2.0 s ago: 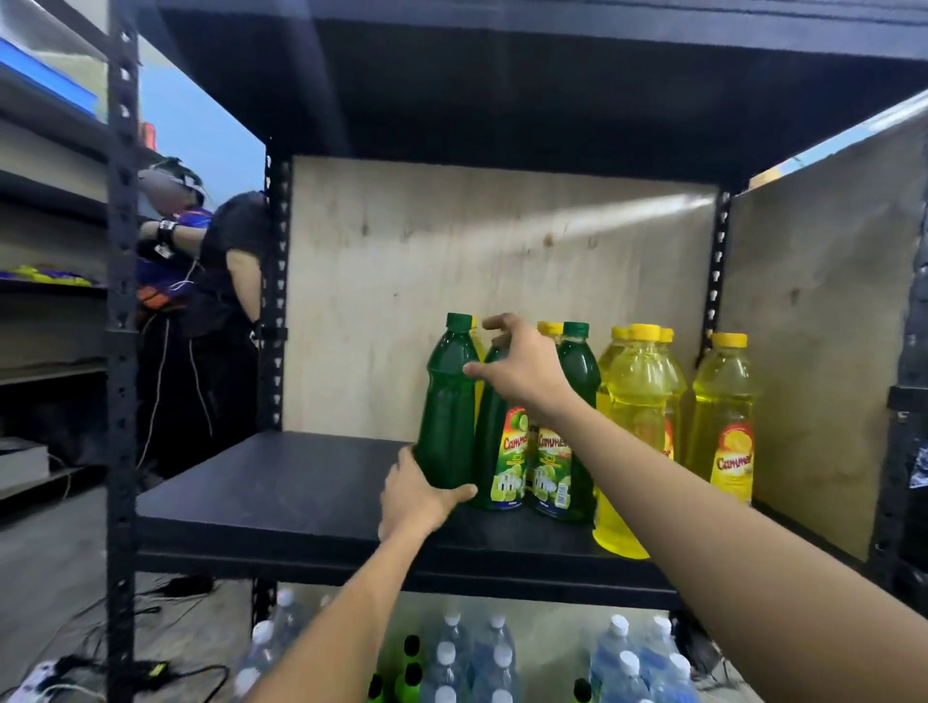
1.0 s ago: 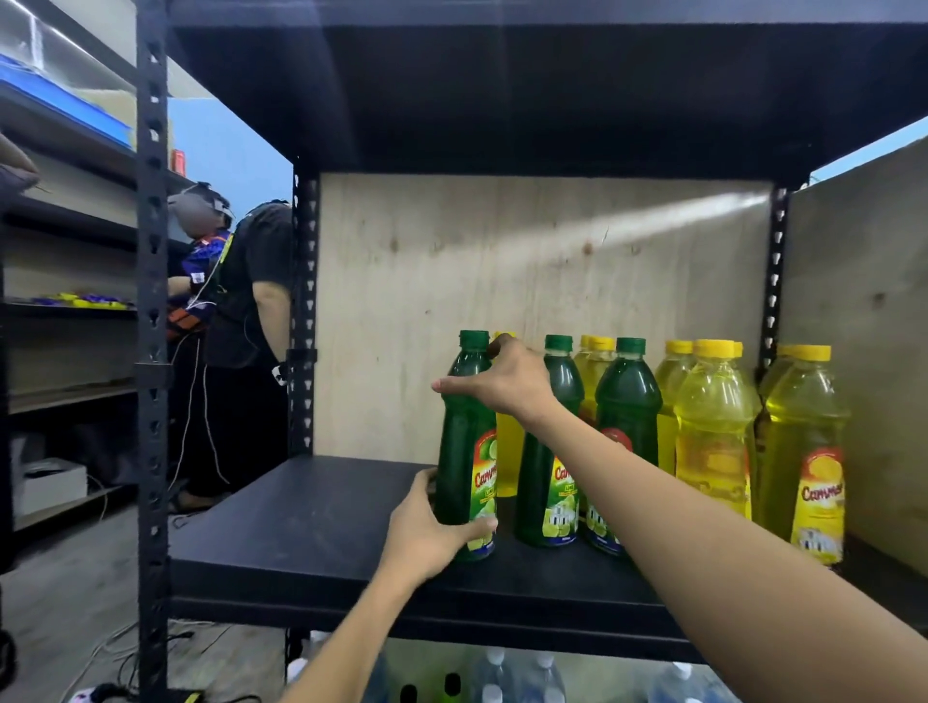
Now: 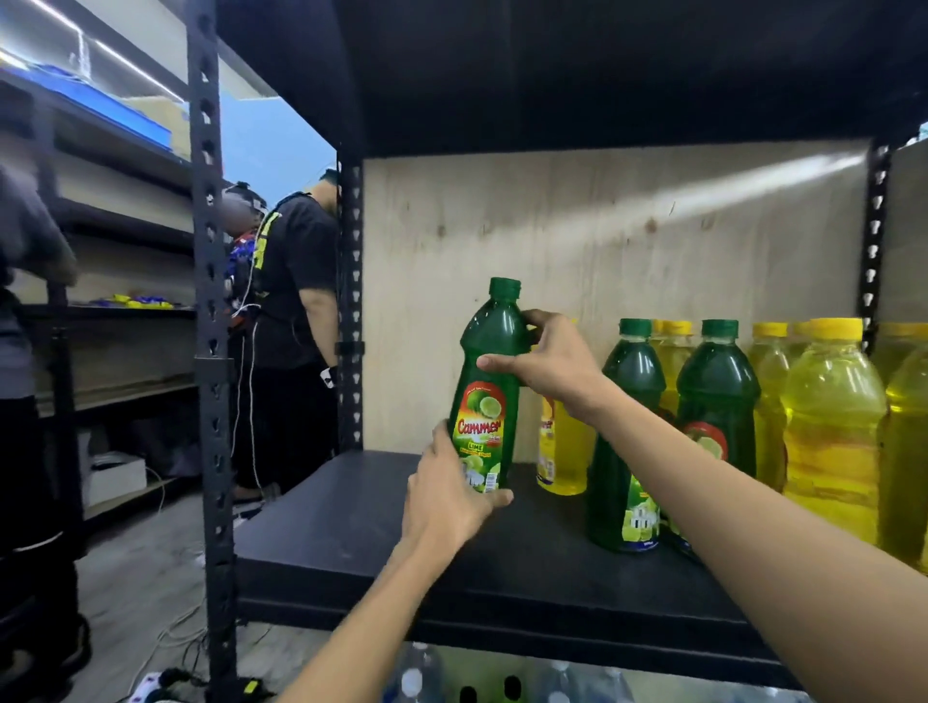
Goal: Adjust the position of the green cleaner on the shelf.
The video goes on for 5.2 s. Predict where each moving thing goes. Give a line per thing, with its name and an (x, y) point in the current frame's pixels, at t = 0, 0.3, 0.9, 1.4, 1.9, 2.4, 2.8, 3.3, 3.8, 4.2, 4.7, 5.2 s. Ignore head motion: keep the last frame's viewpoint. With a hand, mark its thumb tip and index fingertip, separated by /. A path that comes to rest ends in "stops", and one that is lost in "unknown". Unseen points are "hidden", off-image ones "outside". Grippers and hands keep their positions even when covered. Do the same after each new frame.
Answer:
green dish soap bottle: (487, 388) (436, 371) (402, 386) (403, 389) (407, 388) (417, 400) stops
green dish soap bottle: (628, 438) (628, 438) (628, 438) (628, 438) (628, 438) (628, 438) (638, 432) (629, 432) (635, 433) (582, 410) (409, 387) (378, 402)
left hand: (515, 491)/(454, 428) (452, 451)/(415, 411) (425, 456)/(385, 424) (427, 454)/(391, 425) (428, 449)/(378, 420) (625, 498)/(588, 470) (667, 507)/(589, 465) (652, 519)/(587, 466) (684, 537)/(603, 491) (607, 510)/(545, 466) (429, 474)/(380, 431) (405, 473)/(355, 422)
right hand: (473, 365)/(501, 329) (423, 362)/(453, 326) (386, 373)/(408, 347) (384, 370)/(409, 348) (432, 394)/(457, 351) (649, 379)/(658, 317) (655, 396)/(680, 331) (626, 402)/(651, 357) (624, 403)/(656, 346) (574, 394)/(613, 334) (396, 386)/(426, 340) (359, 381)/(380, 356)

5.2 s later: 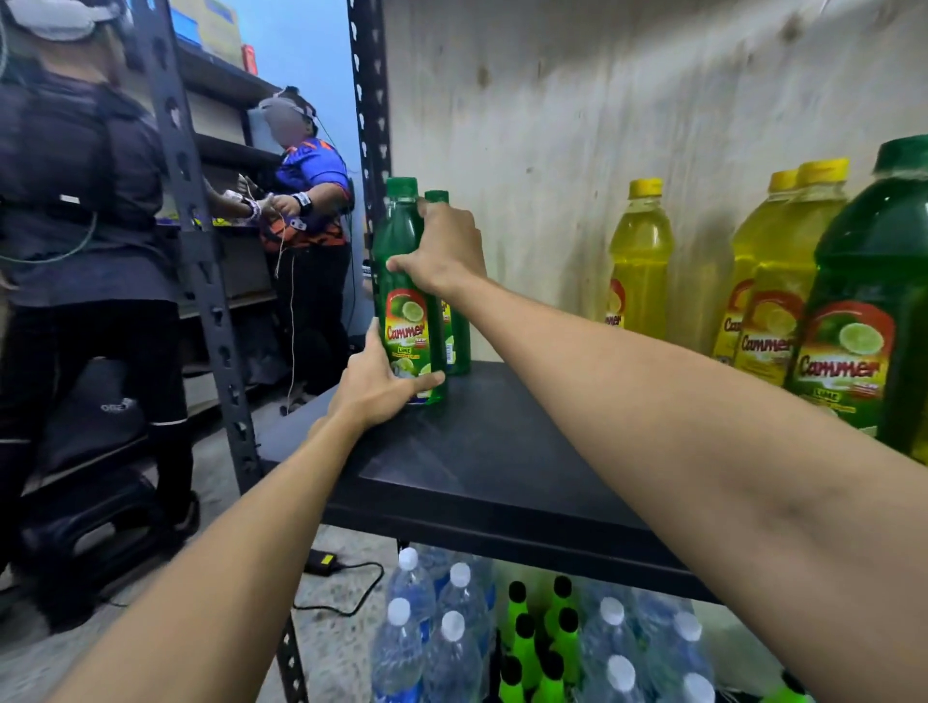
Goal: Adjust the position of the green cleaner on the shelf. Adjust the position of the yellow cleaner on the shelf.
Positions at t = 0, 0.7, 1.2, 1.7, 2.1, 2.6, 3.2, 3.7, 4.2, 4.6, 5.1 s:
green dish soap bottle: (867, 312) (867, 312) (867, 312) (861, 343) (852, 332) (632, 294) (365, 308) (350, 316) stops
left hand: (443, 375)/(387, 319) (437, 387)/(356, 314) (660, 394)/(641, 333) (922, 475)/(779, 375) (904, 471)/(793, 380) (660, 430)/(578, 350) (396, 421)/(322, 354) (385, 412)/(309, 357) (393, 423)/(335, 334) (597, 393)/(578, 340) (658, 393)/(622, 362)
right hand: (382, 267)/(407, 237) (400, 288)/(431, 229) (716, 269)/(719, 204) (860, 259)/outside (867, 254)/(903, 123) (612, 259)/(683, 88) (329, 274)/(365, 149) (310, 272)/(331, 147) (420, 286)/(440, 179) (613, 275)/(681, 198) (626, 263)/(665, 210)

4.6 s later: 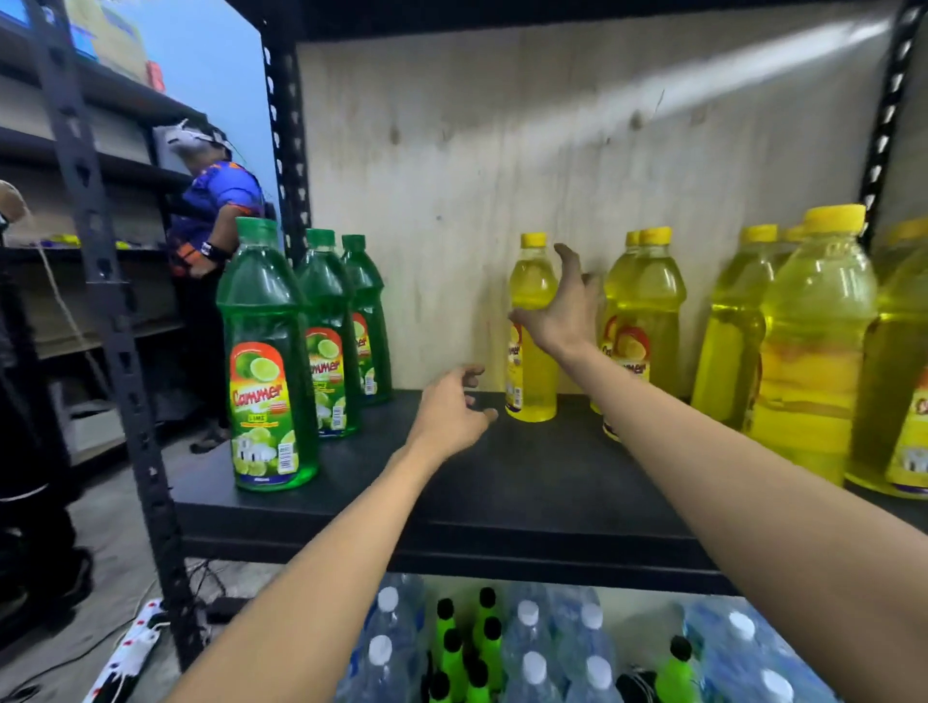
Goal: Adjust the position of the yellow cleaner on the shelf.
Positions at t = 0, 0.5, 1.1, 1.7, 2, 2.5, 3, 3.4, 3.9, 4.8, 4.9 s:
yellow dish soap bottle: (532, 329) (532, 326) (486, 320) stops
yellow dish soap bottle: (645, 330) (645, 330) (645, 330) (645, 330) (645, 330) (650, 341) (634, 339) (540, 340) (483, 338) stops
left hand: (498, 416)/(482, 370) (551, 413)/(524, 386) (510, 390)/(461, 366) (506, 392)/(466, 380) (510, 399)/(458, 362) (661, 432)/(607, 382) (655, 438)/(610, 400) (553, 434)/(518, 408) (510, 428)/(458, 393) (510, 430)/(443, 394) (510, 430)/(443, 393)
right hand: (507, 314)/(557, 252) (520, 302)/(548, 258) (486, 304)/(504, 257) (492, 308)/(496, 265) (491, 314)/(503, 267) (649, 300)/(668, 235) (616, 318)/(660, 257) (516, 319)/(562, 253) (464, 320)/(501, 255) (480, 332)/(495, 263) (479, 330)/(497, 262)

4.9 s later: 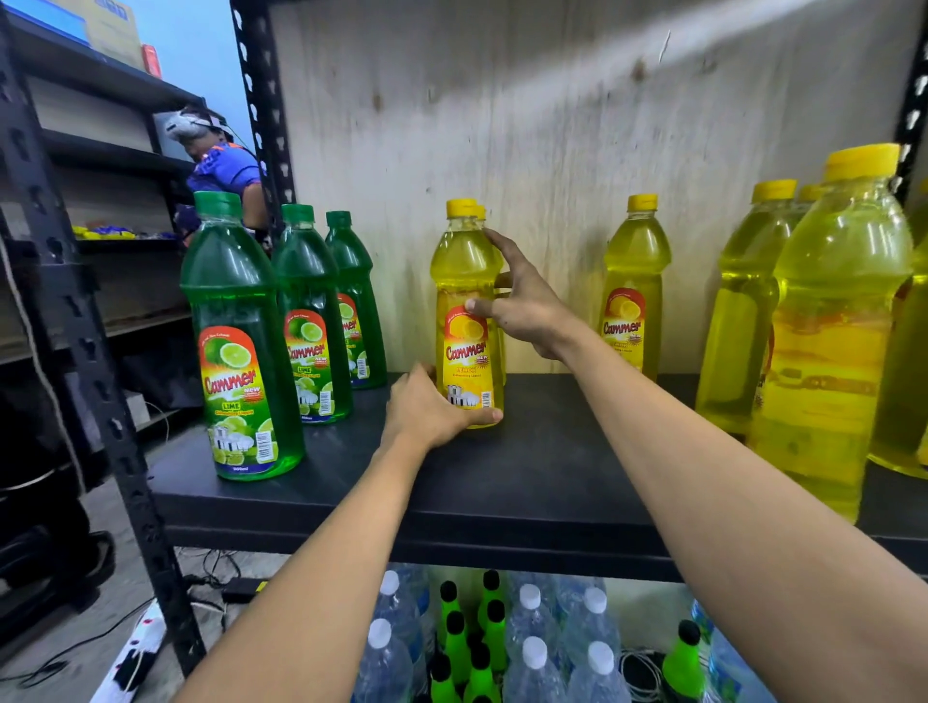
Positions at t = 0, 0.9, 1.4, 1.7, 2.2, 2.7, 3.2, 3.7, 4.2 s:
yellow dish soap bottle: (634, 296) (635, 294) (632, 301) (627, 310) (531, 331) (458, 339) stops
left hand: (502, 412)/(435, 374) (658, 376)/(617, 361) (648, 386)/(612, 356) (652, 407)/(589, 371) (572, 441)/(490, 405) (502, 440)/(417, 399) (496, 443)/(412, 400) (625, 497)/(579, 403) (903, 490)/(788, 439)
right hand: (467, 306)/(486, 233) (622, 259)/(669, 199) (609, 257)/(661, 205) (603, 258)/(660, 198) (493, 276)/(540, 215) (425, 278)/(487, 207) (421, 279)/(486, 206) (691, 326)/(701, 296) (806, 267)/(909, 166)

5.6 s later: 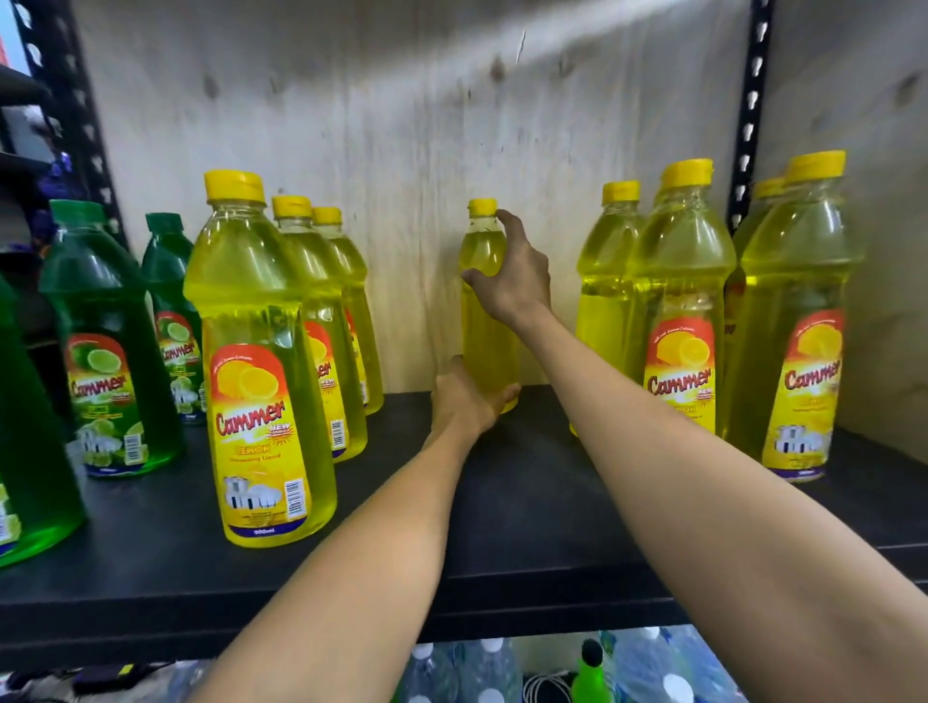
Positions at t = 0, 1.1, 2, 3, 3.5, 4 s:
yellow dish soap bottle: (489, 307) (510, 304) (508, 304) (511, 288) stops
yellow dish soap bottle: (679, 326) (679, 326) (679, 326) (679, 326) (687, 331) (556, 322)
left hand: (519, 383)/(465, 359) (514, 398)/(484, 365) (523, 387)/(480, 363) (616, 447)/(617, 401) (708, 462)/(630, 397) (564, 439)/(522, 385)
right hand: (467, 270)/(503, 215) (509, 297)/(539, 253) (511, 302)/(534, 276) (713, 317)/(752, 258) (654, 313)/(742, 235) (529, 312)/(603, 234)

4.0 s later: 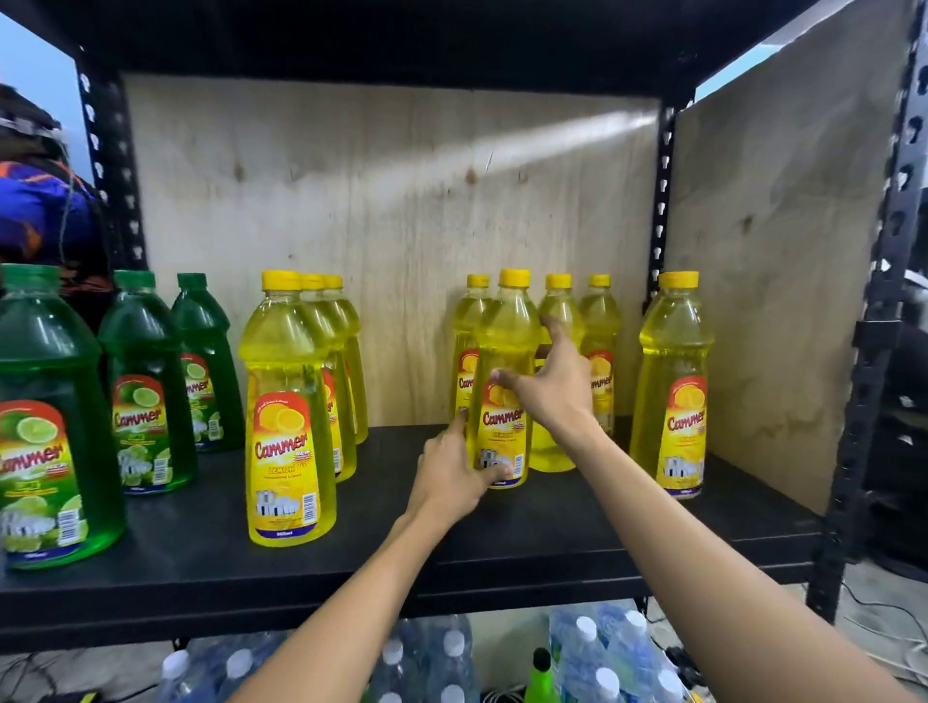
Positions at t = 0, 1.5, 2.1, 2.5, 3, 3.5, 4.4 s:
yellow dish soap bottle: (506, 380) (479, 369) stops
yellow dish soap bottle: (557, 374) (554, 374) (567, 384) (540, 402) (519, 400) (512, 403) (496, 399)
left hand: (514, 465)/(483, 423) (502, 428)/(483, 386) (517, 436)/(515, 418) (543, 391)/(523, 386) (512, 392)/(490, 372) (559, 392)/(514, 372) (499, 431)/(471, 394)
right hand: (488, 371)/(543, 315) (535, 397)/(595, 362) (543, 413)/(591, 378) (520, 443)/(560, 390) (499, 482)/(550, 434) (511, 499)/(548, 442) (480, 531)/(529, 457)

